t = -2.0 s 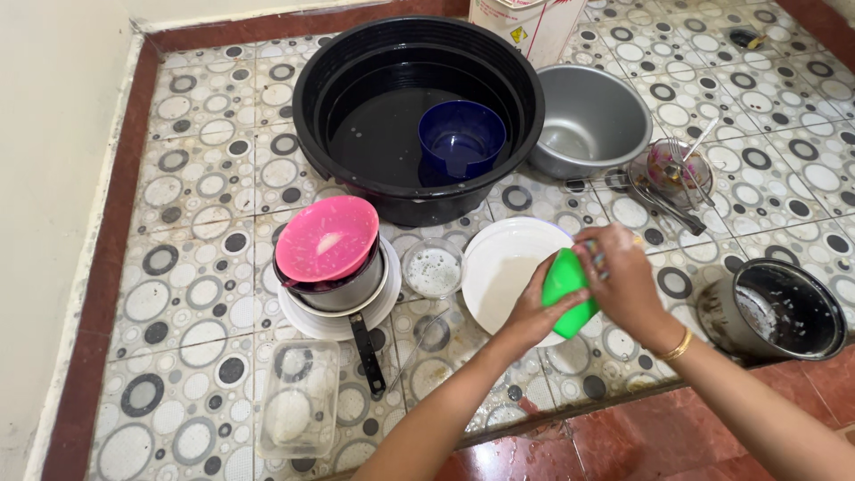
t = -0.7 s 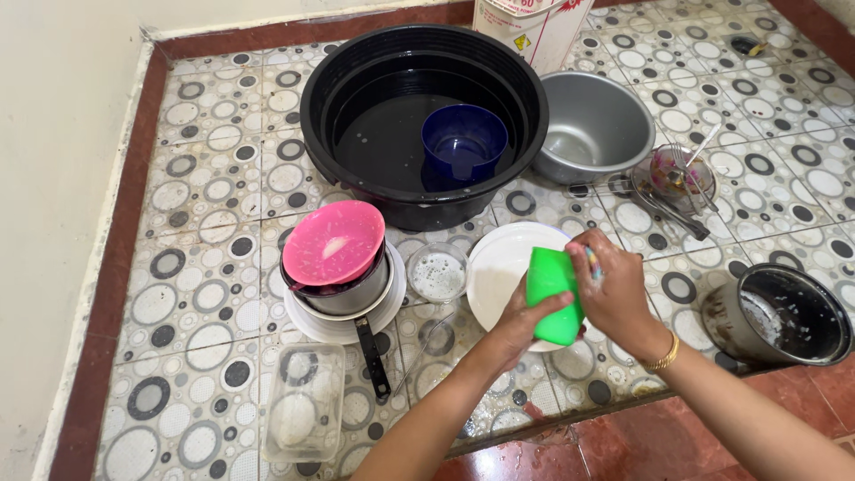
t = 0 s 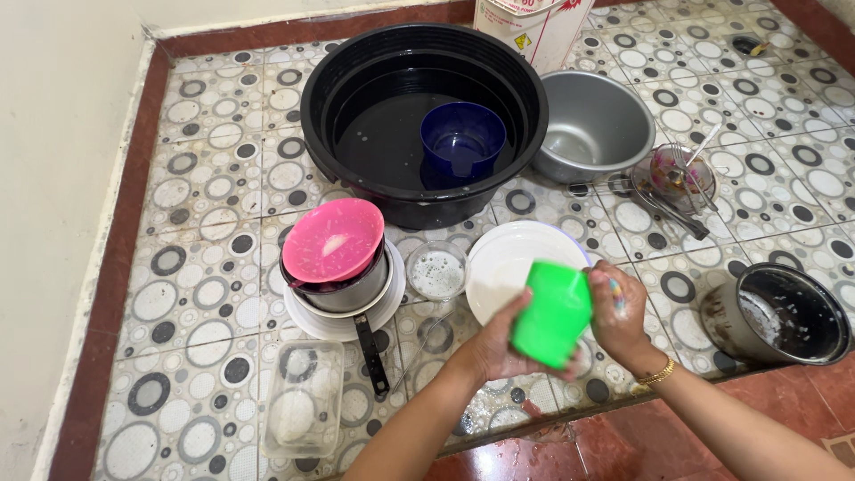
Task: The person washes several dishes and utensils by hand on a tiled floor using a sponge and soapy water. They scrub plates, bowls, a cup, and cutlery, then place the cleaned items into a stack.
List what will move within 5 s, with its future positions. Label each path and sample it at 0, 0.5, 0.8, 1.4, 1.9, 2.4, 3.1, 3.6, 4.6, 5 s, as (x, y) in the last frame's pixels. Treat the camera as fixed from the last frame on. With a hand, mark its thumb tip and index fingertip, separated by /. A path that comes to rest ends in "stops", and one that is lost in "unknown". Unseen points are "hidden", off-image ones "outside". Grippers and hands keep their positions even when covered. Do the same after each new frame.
green plastic cup: (550, 315) (542, 292) (553, 323) (532, 271) stops
multicolored striped sponge: (616, 295) (585, 280) (576, 301) hidden hidden hidden hidden hidden hidden hidden
metal tongs: (671, 212) (671, 212) (671, 212) (671, 212) (669, 201) (661, 205) (637, 198) (631, 204) (459, 186) (432, 213)
left hand: (529, 292)/(577, 314) (553, 338)/(534, 256) (553, 358)/(557, 283) (526, 317)/(513, 272) (503, 287)/(490, 256) (510, 281)/(498, 254) (497, 278)/(487, 256) (532, 242)/(523, 228) (486, 204)/(495, 199) (463, 227)/(457, 217)
right hand: (589, 278)/(589, 297) (557, 292)/(563, 263) (556, 300)/(551, 305) (583, 252)/(585, 271) (684, 232)/(697, 222) (665, 239)/(672, 250) (637, 230)/(665, 229) (616, 237)/(619, 246) (420, 271)/(415, 261) (490, 223)/(485, 231)

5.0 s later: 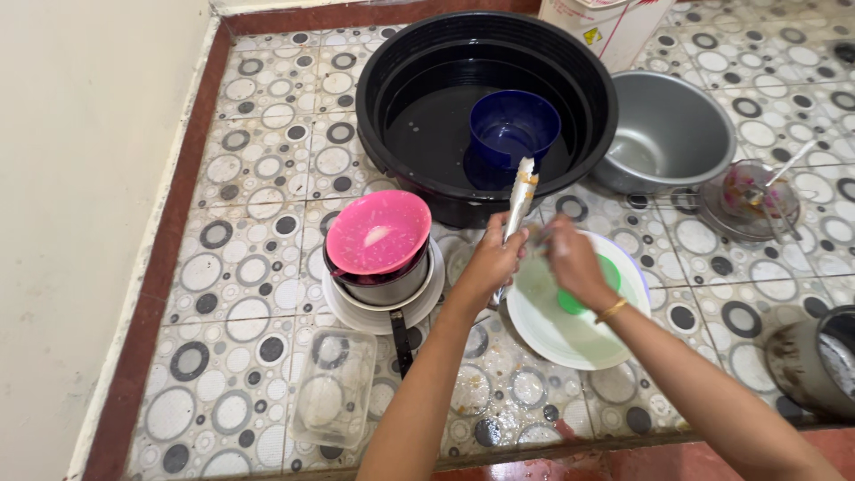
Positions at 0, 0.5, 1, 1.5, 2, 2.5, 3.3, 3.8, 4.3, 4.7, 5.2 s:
multicolored striped sponge: hidden (584, 229) (586, 234) (595, 228) (607, 232) (614, 238) (616, 230) (577, 263) (612, 243) (594, 270) (602, 261)
metal tongs: (516, 220) (562, 239) (565, 241) (568, 246) (567, 251) (567, 255) (568, 267) (566, 277) (582, 270) (580, 283) (580, 281)
left hand: (526, 231)/(519, 219) (558, 250)/(555, 239) (560, 258)/(554, 246) (565, 261)/(560, 251) (563, 267)/(562, 264) (561, 270)/(553, 254) (563, 282)/(562, 270) (566, 282)/(558, 267) (577, 285)/(566, 266) (579, 290)/(569, 286) (578, 289)/(570, 287)
right hand: (553, 229)/(545, 237) (572, 229)/(575, 219) (580, 236)/(579, 227) (582, 233)/(583, 223) (588, 231)/(587, 226) (595, 232)/(597, 223) (599, 229)/(596, 230) (583, 260)/(580, 246) (618, 242)/(613, 226) (590, 262)/(587, 248) (593, 257)/(588, 241)

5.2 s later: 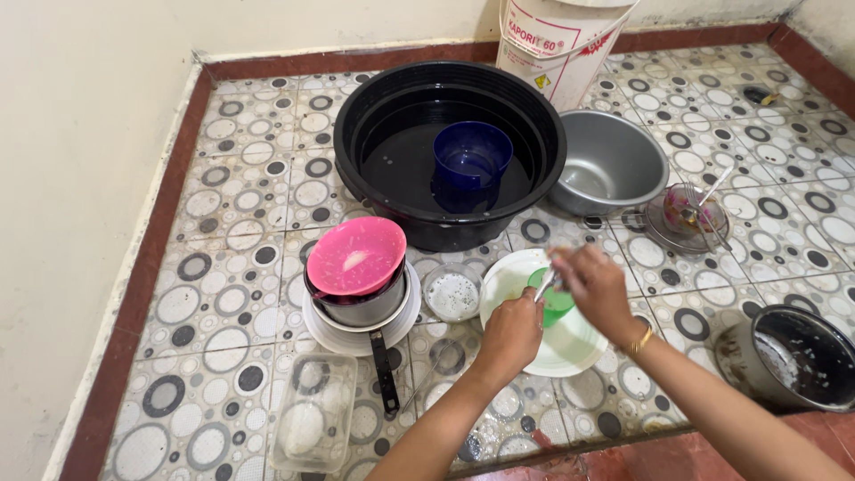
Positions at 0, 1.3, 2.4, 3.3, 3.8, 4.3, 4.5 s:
multicolored striped sponge: (561, 274) (540, 286) (569, 275) (586, 262) (596, 263) (550, 267) (549, 268)
metal tongs: (541, 290) (540, 289) (543, 282) (537, 305) (536, 318) stops
left hand: (542, 301)/(535, 299) (536, 305)/(529, 303) (536, 301)/(526, 300) (529, 295)/(536, 311) (537, 301)/(544, 330) (540, 298)/(548, 320) (534, 301)/(548, 317)
right hand: (552, 270)/(547, 256) (546, 297)/(539, 278) (558, 282)/(558, 275) (592, 248)/(579, 245) (597, 253)/(591, 248) (563, 285)/(564, 278) (564, 288)/(561, 276)

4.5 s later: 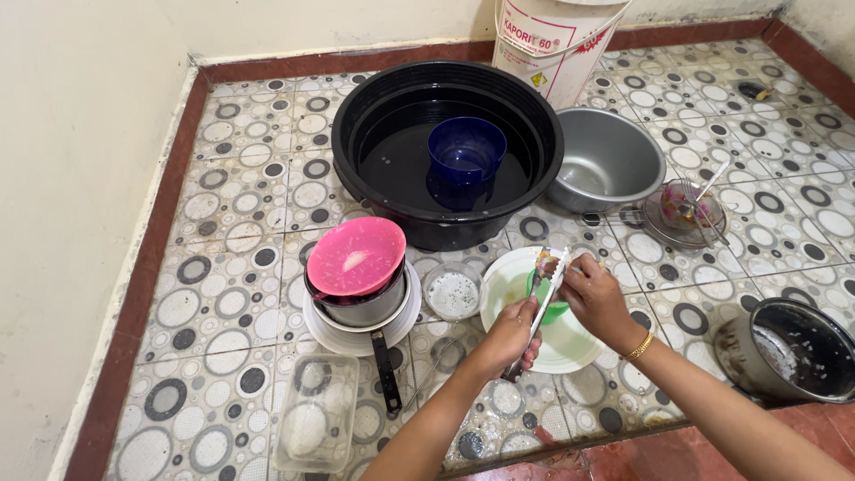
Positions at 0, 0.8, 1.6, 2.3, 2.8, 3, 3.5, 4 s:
multicolored striped sponge: (546, 266) (576, 267) (554, 328) (686, 283) (699, 222) hidden hidden hidden
metal tongs: (537, 314) (536, 320) (539, 301) (512, 294) (524, 293) (525, 291) (524, 280) (523, 281)
floral glass cup: (687, 204) (687, 204) (687, 204) (687, 204) (687, 204) (687, 204) (687, 204) (674, 218)
left hand: (532, 299)/(546, 314) (545, 314)/(543, 332) (531, 289)/(554, 299) (515, 315)/(501, 301) (524, 305)/(515, 291) (526, 298)/(517, 286) (522, 289)/(517, 279) (525, 289)/(519, 280)
right hand: (561, 286)/(558, 274) (579, 258)/(572, 251) (547, 308)/(550, 311) (677, 282)/(683, 275) (694, 229)/(705, 220) (688, 233)/(701, 210) (679, 230)/(679, 224) (681, 251)/(680, 244)

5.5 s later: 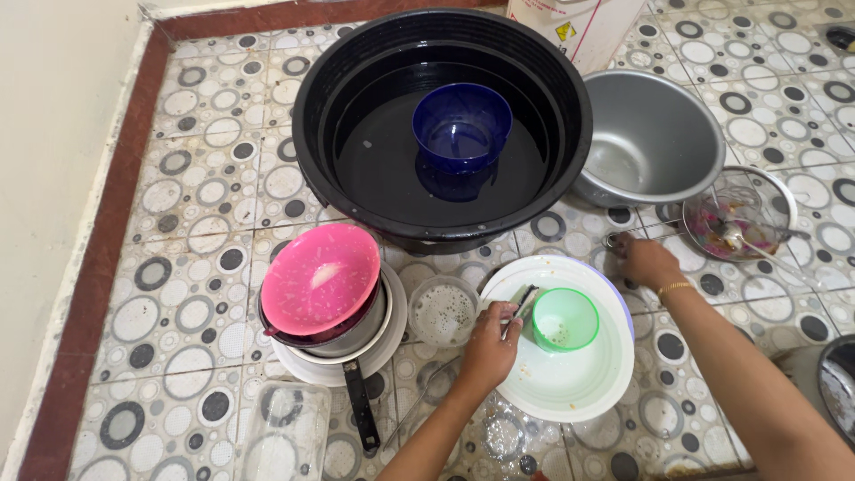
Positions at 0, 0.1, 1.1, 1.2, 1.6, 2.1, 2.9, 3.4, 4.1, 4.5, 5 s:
multicolored striped sponge: hidden hidden hidden hidden hidden hidden hidden (521, 306) (505, 247) (479, 282) (498, 348)
metal tongs: (516, 314) (515, 314) (516, 353) (519, 360) (482, 408) outside stops
wire mesh strainer: (735, 214) (733, 213) (689, 293) (686, 301) (670, 314) stops
floral glass cup: (732, 227) (733, 226) (707, 322) (706, 332) (684, 356) stops
metal spoon: hidden hidden (711, 283) (707, 295) hidden hidden (625, 297) (489, 267) (456, 283) (481, 303) (490, 295)
long metal spoon: (764, 254) (767, 253) (757, 343) (755, 358) (733, 361) (704, 365) stops
metal fork: (767, 227) (766, 223) hidden hidden hidden hidden (749, 351) stops
left hand: (519, 319)/(512, 307) (519, 319)/(512, 307) (524, 317)/(515, 308) (528, 311)/(516, 301) (558, 278)/(550, 270) (551, 278)/(548, 276) (562, 283)/(565, 286) (494, 252)/(501, 245) (462, 280)/(467, 258) (493, 297)/(498, 276) (482, 256)/(500, 271)
right hand: (624, 262)/(618, 240) (621, 272)/(619, 256) (633, 418)/(621, 392) (632, 424)/(616, 400) (678, 283)/(700, 265) (647, 298)/(640, 262) (613, 354)/(601, 341) (516, 318)/(526, 288) (498, 257)/(505, 254) (487, 303)/(488, 292) (492, 316)/(506, 321)

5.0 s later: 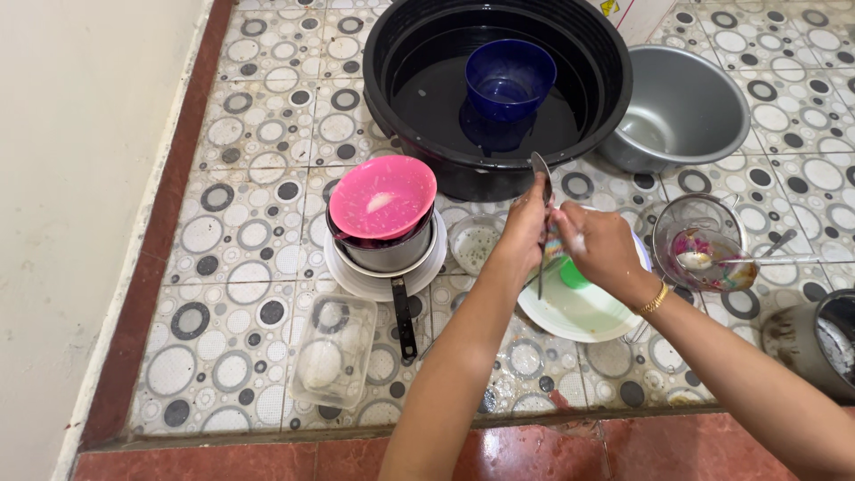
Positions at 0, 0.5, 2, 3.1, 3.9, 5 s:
multicolored striped sponge: (557, 240) (573, 241) hidden (595, 239) (630, 213) (606, 217)
metal spoon: (544, 214) (561, 209) (537, 258) hidden hidden (524, 258)
long metal spoon: (737, 261) (737, 261) (732, 248) (565, 244) (558, 248) (575, 247)
left hand: (541, 178)/(555, 193) (568, 202)/(569, 190) (568, 263)/(554, 248) (570, 250)/(573, 234) (554, 235)/(574, 256) (578, 250)/(588, 241)
right hand: (557, 211)/(566, 221) (582, 226)/(585, 238) (719, 258)/(735, 263) (589, 242)/(585, 230) (633, 196)/(632, 196) (596, 210)/(602, 205)

